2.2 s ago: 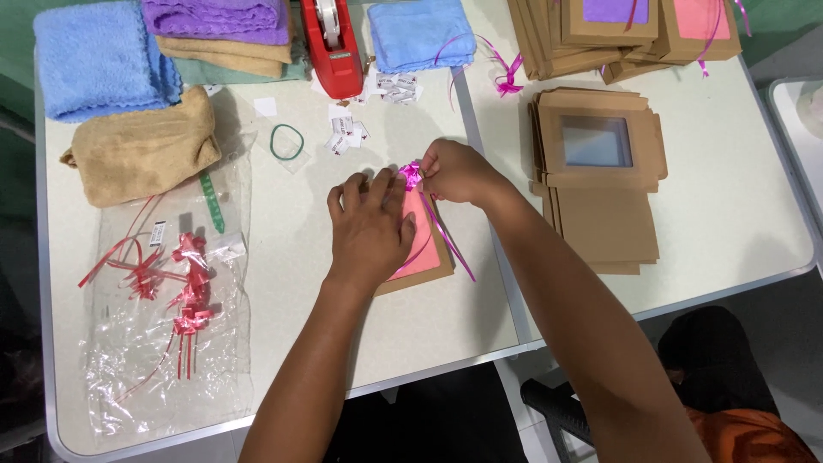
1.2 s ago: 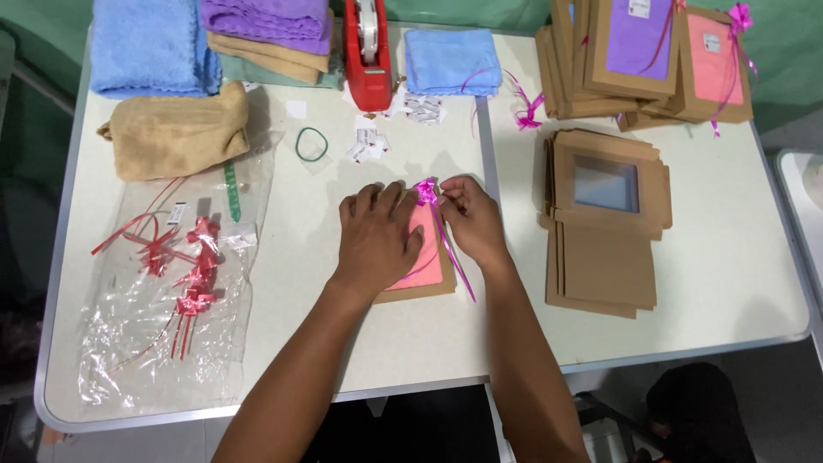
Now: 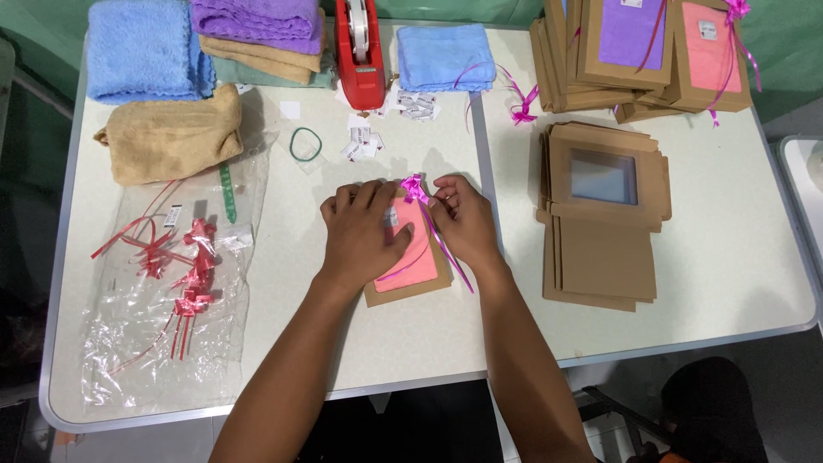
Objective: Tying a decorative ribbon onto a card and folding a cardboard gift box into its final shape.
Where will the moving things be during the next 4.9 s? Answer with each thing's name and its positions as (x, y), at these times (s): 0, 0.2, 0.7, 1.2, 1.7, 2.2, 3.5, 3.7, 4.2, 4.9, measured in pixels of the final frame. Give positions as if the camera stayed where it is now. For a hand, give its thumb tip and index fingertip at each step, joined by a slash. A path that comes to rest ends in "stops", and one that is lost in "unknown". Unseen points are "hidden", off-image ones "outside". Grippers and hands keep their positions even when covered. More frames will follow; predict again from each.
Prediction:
pink gift box with magenta bow: (406, 244) (404, 243) (398, 232) (399, 206) (397, 193) (406, 172) (651, 20) (655, 17) (648, 10) outside
left hand: (409, 230)/(396, 187) (408, 231)/(391, 186) (403, 213)/(376, 172) (348, 180)/(349, 167) (341, 174)/(332, 156) (362, 183)/(333, 145) (371, 188)/(366, 167) stops
right hand: (435, 202)/(438, 186) (438, 202)/(443, 190) (419, 226)/(425, 202) (434, 211)/(435, 175) (439, 203)/(438, 167) (449, 191)/(452, 158) (629, 67)/(713, 36) (603, 62)/(674, 38) (555, 68)/(635, 27) (576, 55)/outside

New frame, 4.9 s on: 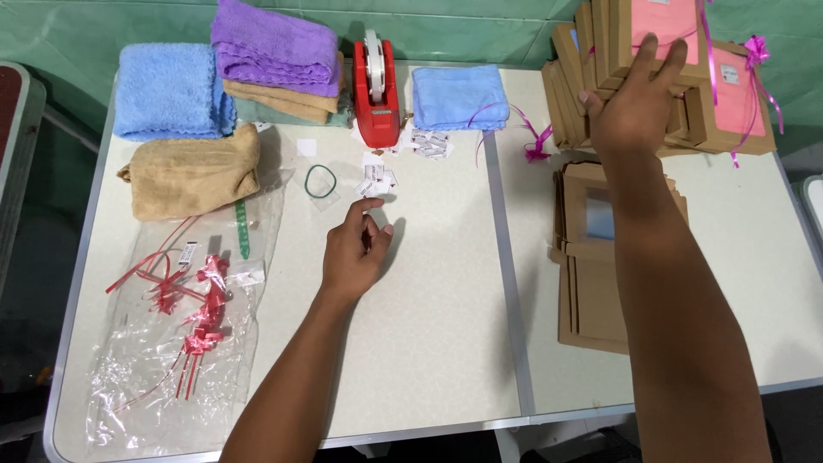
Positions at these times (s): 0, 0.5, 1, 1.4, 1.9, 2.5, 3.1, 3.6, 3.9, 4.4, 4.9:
unfolded cardboard box with window: (602, 255) (602, 255) (631, 260) (629, 258) (628, 236) (678, 189) (416, 226) (408, 176) (427, 170) (417, 197) (412, 215)
left hand: (386, 229)/(382, 207) (384, 227)/(382, 207) (385, 227)/(386, 212) (388, 226)/(388, 211) (386, 225)/(386, 211) (369, 224)/(382, 217) (327, 222)/(337, 168) (352, 225)/(318, 169) (353, 230)/(339, 173) (351, 214)/(348, 188) (347, 211)/(350, 193)
right hand: (592, 96)/(654, 39) (552, 187)/(556, 195) (565, 222)/(581, 213) (567, 222)/(578, 218) (624, 226)/(618, 220) (639, 290)/(634, 287) (466, 291)/(459, 284) (470, 203)/(477, 178) (471, 209)/(493, 174) (481, 204)/(477, 181) (471, 215)/(468, 201)

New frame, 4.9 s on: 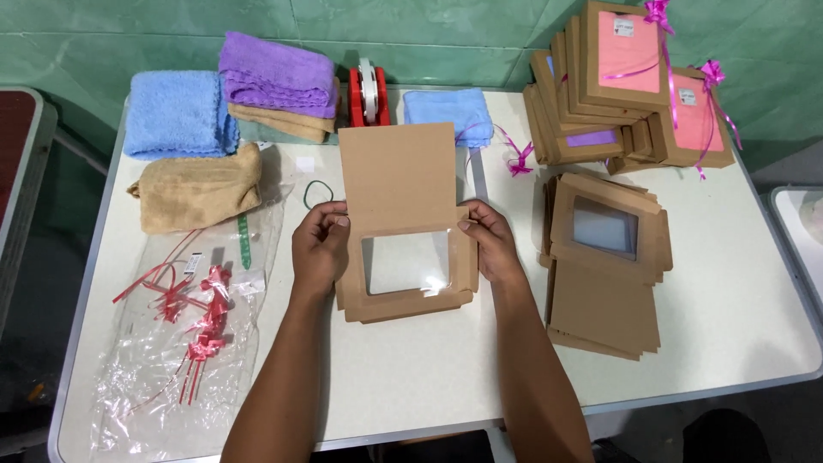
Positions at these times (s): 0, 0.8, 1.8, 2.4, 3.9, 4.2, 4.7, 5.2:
unfolded cardboard box with window: (404, 225) (408, 256) (404, 269) (406, 267) (409, 282) (410, 289) (406, 299) (405, 294)
left hand: (343, 222)/(346, 205) (357, 229)/(357, 217) (356, 233)/(359, 215) (362, 231)/(361, 212) (382, 241)/(381, 240) (388, 242)/(387, 246) (398, 253)/(394, 256) (386, 248)/(386, 252)
right hand: (460, 224)/(456, 211) (453, 223)/(457, 214) (442, 229)/(446, 210) (436, 232)/(440, 208) (429, 242)/(428, 233) (426, 249)/(427, 242) (411, 254)/(410, 258) (422, 248)/(419, 246)

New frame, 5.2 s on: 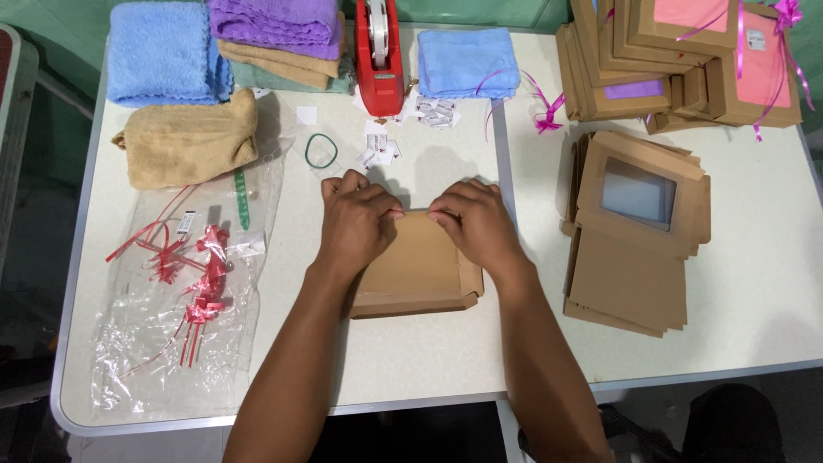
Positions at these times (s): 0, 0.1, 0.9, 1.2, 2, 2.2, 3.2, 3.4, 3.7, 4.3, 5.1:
unfolded cardboard box with window: (414, 261) (413, 258) (414, 241) (413, 242) (426, 184) (424, 185) (414, 187) (415, 188) (416, 191) (419, 203) (420, 201)
left hand: (395, 210)/(395, 215) (398, 206)/(395, 212) (374, 186)/(370, 199) (367, 182)/(373, 192) (358, 187)/(353, 164) (354, 186)/(348, 171) (361, 180)/(356, 179) (362, 180)/(356, 178) (364, 182)/(359, 180) (368, 188)/(362, 187) (372, 190)/(360, 188)
right hand: (435, 212)/(431, 210) (436, 208)/(434, 209) (471, 210)/(457, 182) (464, 209)/(452, 190) (481, 171)/(482, 167) (487, 176)/(491, 168) (494, 181)/(481, 168) (491, 188)/(483, 168) (489, 186)/(482, 175) (473, 199)/(476, 180) (467, 198)/(464, 178)

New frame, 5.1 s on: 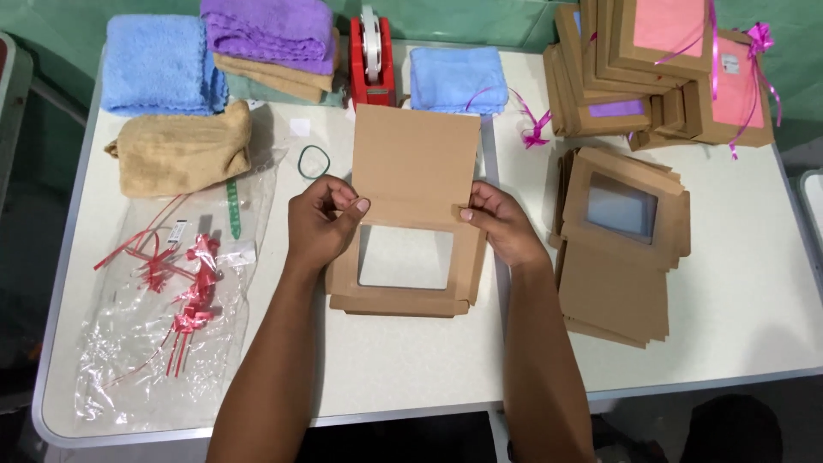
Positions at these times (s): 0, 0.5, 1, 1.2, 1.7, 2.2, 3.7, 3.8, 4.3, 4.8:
unfolded cardboard box with window: (410, 213) (407, 207) (407, 198) (410, 198) (409, 245) (407, 247) (401, 265) (401, 265) (402, 257) (404, 254)
left hand: (364, 202)/(352, 200) (362, 198)/(350, 196) (340, 191)/(338, 178) (348, 194)/(345, 176) (351, 207)/(365, 197) (361, 200)/(360, 187) (389, 225)/(387, 220) (389, 223)/(387, 221) (385, 216)/(380, 219) (384, 213)/(379, 212)
right hand: (456, 211)/(454, 192) (462, 205)/(459, 188) (467, 195)/(459, 179) (452, 204)/(452, 178) (463, 211)/(454, 195) (471, 201)/(448, 196) (403, 222)/(403, 220) (405, 221)/(403, 222) (423, 213)/(423, 213) (428, 209)/(428, 209)

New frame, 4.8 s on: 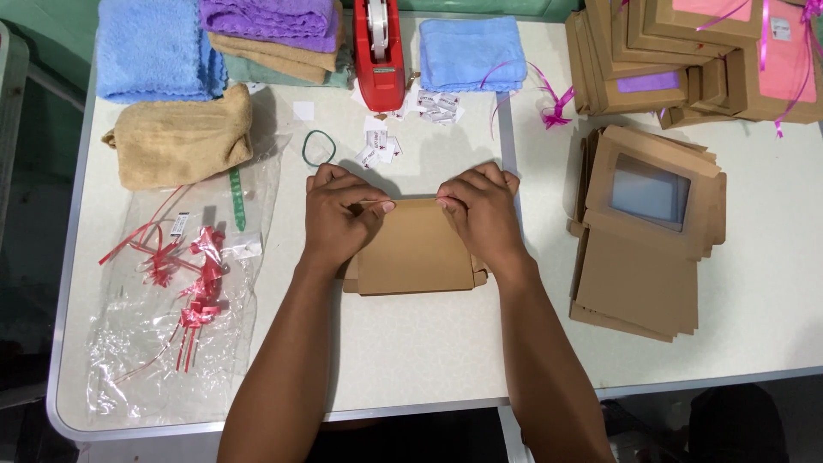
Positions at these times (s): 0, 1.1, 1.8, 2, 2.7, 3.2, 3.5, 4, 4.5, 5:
unfolded cardboard box with window: (414, 246) (414, 244) (413, 246) (412, 249) (417, 243) (415, 232) (415, 233) (417, 238) (430, 175) (447, 148)
left hand: (392, 203)/(387, 202) (385, 202)/(384, 202) (386, 203)/(384, 203) (389, 206)/(386, 204) (383, 201)/(383, 196) (374, 191)/(367, 175) (353, 178)/(361, 165) (335, 171)/(360, 160) (340, 180)/(344, 148) (348, 184)/(337, 145)
right hand: (439, 197)/(439, 197) (452, 196)/(451, 195) (443, 197)/(445, 200) (431, 201)/(431, 208) (452, 192)/(452, 186) (482, 192)/(469, 154) (472, 200)/(455, 166) (471, 198)/(455, 180) (496, 167)/(496, 157) (500, 169)/(502, 153)

